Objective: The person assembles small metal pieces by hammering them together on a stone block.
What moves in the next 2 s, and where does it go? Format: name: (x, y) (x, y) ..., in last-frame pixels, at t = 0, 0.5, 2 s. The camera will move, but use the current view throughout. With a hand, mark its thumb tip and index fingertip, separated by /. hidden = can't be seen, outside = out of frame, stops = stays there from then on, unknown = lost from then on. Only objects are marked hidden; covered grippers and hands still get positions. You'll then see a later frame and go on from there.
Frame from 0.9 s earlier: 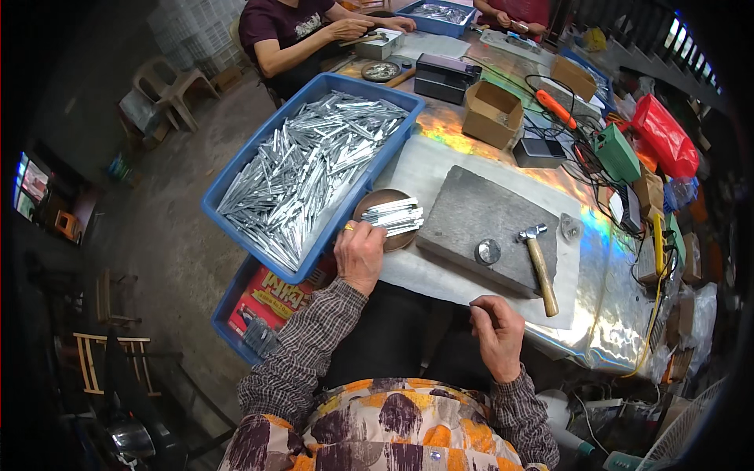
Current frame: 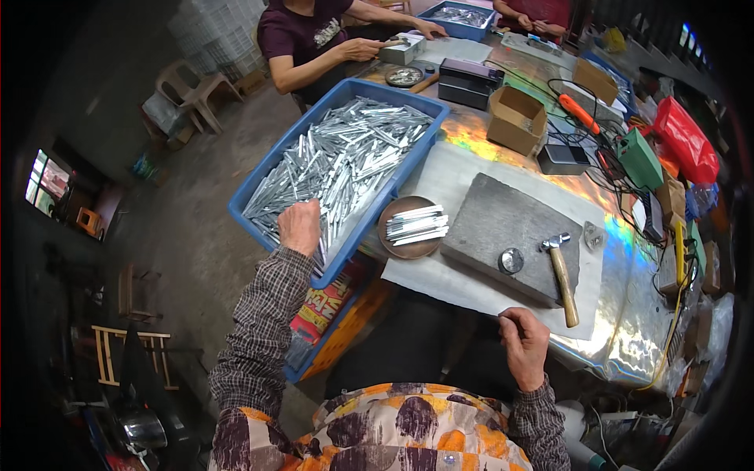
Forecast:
left hand: (310, 212)/(309, 214) (287, 222)/(289, 220) (478, 278)/(482, 271)
right hand: (506, 318)/(504, 317) (575, 295)/(577, 291) (569, 297)/(571, 293)

